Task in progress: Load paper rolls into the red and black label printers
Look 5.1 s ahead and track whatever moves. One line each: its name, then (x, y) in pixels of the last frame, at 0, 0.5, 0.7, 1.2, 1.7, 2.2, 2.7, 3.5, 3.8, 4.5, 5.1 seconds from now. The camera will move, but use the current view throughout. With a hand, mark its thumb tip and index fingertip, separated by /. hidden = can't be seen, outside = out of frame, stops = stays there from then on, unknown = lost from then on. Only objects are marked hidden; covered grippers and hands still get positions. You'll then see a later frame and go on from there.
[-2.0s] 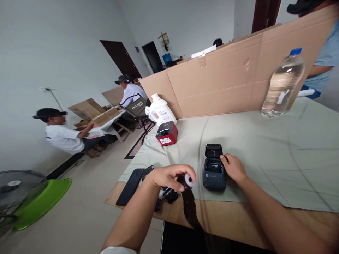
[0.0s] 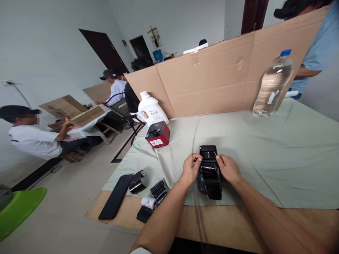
black label printer: (209, 175) (208, 177) (208, 176) (209, 178) (208, 170) (206, 169) (202, 165) (276, 126) stops
left hand: (201, 157)/(202, 160) (189, 153)/(197, 151) (199, 156)/(198, 156) (209, 167)/(207, 159) (207, 162)/(201, 154) (207, 162)/(201, 153) (197, 153)/(194, 151) (202, 159)/(200, 160) (207, 166)/(207, 163) (162, 126)/(157, 126) (167, 134)/(158, 133)
right hand: (217, 156)/(218, 163) (221, 153)/(215, 160) (219, 154)/(216, 161) (213, 159)/(213, 159) (209, 162)/(210, 156) (208, 162)/(211, 155) (208, 165)/(208, 157) (283, 130)/(288, 128) (249, 138)/(253, 134) (210, 160)/(208, 160) (210, 160)/(208, 161)

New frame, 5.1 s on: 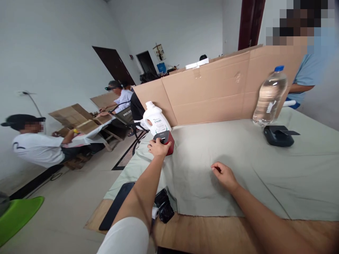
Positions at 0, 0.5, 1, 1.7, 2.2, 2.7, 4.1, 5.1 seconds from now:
red label printer with black lid: (164, 143) (210, 165) (215, 168) stops
black paper roll: hidden hidden hidden hidden (212, 164) (212, 164) (156, 179) (158, 181)
left hand: (170, 142)/(162, 140) (218, 172)/(206, 161) (223, 185)/(214, 173) (200, 174)/(199, 153) (201, 173)/(196, 151) (197, 162)/(197, 156) (154, 180)/(161, 172) (138, 186)/(145, 177)
right hand: (213, 167)/(211, 169) (224, 158)/(222, 150) (228, 155)/(221, 150) (224, 170)/(219, 176) (222, 175)/(219, 173) (230, 158)/(225, 155) (228, 158)/(225, 156) (227, 158)/(224, 156)

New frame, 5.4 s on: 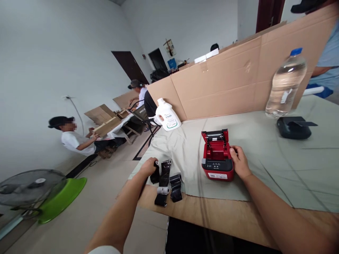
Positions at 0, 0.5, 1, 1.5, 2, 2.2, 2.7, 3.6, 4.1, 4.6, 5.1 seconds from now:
red label printer with black lid: (217, 159) (219, 157) (217, 158) (218, 159) (219, 159) (218, 159) (219, 159) (219, 158) (187, 134) (174, 133) (172, 133)
black paper roll: (155, 169) (206, 159) (217, 155) (217, 157) hidden hidden hidden hidden hidden hidden hidden
left hand: (153, 168)/(158, 161) (207, 164)/(211, 155) (219, 159)/(223, 153) (211, 138)/(212, 131) (207, 157)/(212, 150) (206, 162)/(212, 156) (207, 164)/(210, 156) unknown
right hand: (231, 148)/(229, 148) (231, 148)/(229, 147) (231, 148)/(229, 148) (232, 147)/(229, 148) (233, 152)/(227, 144) (230, 155)/(223, 154) (231, 153)/(222, 153) (234, 149)/(230, 150) (220, 157)/(219, 156) (220, 159)/(218, 158) (220, 161)/(218, 162)

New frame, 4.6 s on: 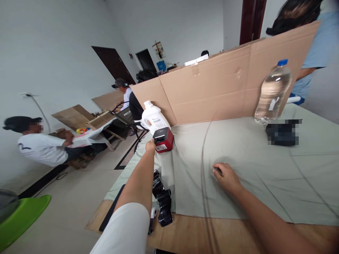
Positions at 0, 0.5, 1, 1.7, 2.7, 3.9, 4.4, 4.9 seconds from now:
black label printer: (282, 134) (282, 134) (279, 133) (231, 148) (215, 166) (217, 165) (218, 166) (222, 172)
left hand: (152, 137)/(153, 138) (198, 163)/(200, 161) (205, 162)/(206, 161) (207, 159)/(210, 155) (210, 164)/(209, 154) (207, 159)/(209, 156) (208, 160)/(211, 158) (212, 164)/(217, 162)
right hand: (214, 169)/(212, 168) (215, 172)/(212, 173) (266, 139)/(294, 133) (230, 158)/(245, 143) (214, 169)/(218, 153) (215, 166)/(221, 152) (225, 159)/(223, 155) (231, 155)/(233, 163)

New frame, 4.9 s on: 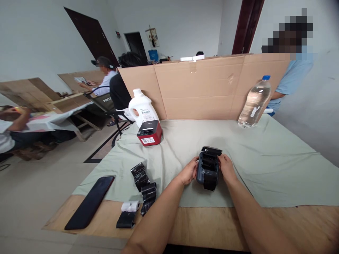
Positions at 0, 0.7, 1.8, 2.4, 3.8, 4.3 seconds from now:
black label printer: (208, 167) (204, 173) stops
black paper roll: (209, 163) (205, 167) (205, 168) (205, 169) (142, 171) (140, 172)
left hand: (200, 160)/(204, 158) (201, 164)/(202, 164) (205, 171)/(209, 166) (205, 172)/(210, 165) (141, 172)/(145, 161) (140, 180)/(147, 170)
right hand: (218, 152)/(218, 159) (211, 155)/(213, 166) (210, 156)/(211, 165) stops

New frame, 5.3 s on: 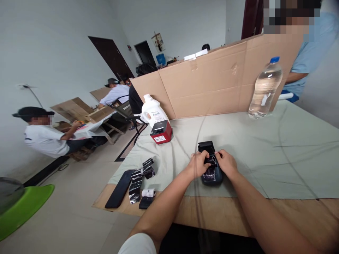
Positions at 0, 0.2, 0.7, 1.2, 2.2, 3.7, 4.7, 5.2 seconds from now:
black label printer: (210, 168) (210, 168) (210, 168) (211, 169) (208, 166) hidden (266, 126) (266, 126)
red label printer with black lid: (162, 132) (162, 132) (162, 132) (162, 132) (162, 132) (162, 132) (163, 132) (206, 151)
left hand: (209, 164)/(209, 159) (210, 164)/(211, 159) (209, 161)/(207, 154) (197, 154)/(199, 150) (203, 160)/(203, 155) (209, 167)/(210, 165) (170, 133)/(158, 130) (213, 166)/(197, 147)
right hand: (216, 152)/(216, 157) (216, 152)/(216, 157) (216, 152)/(217, 157) (220, 150)/(217, 156) (207, 158)/(209, 149) unknown

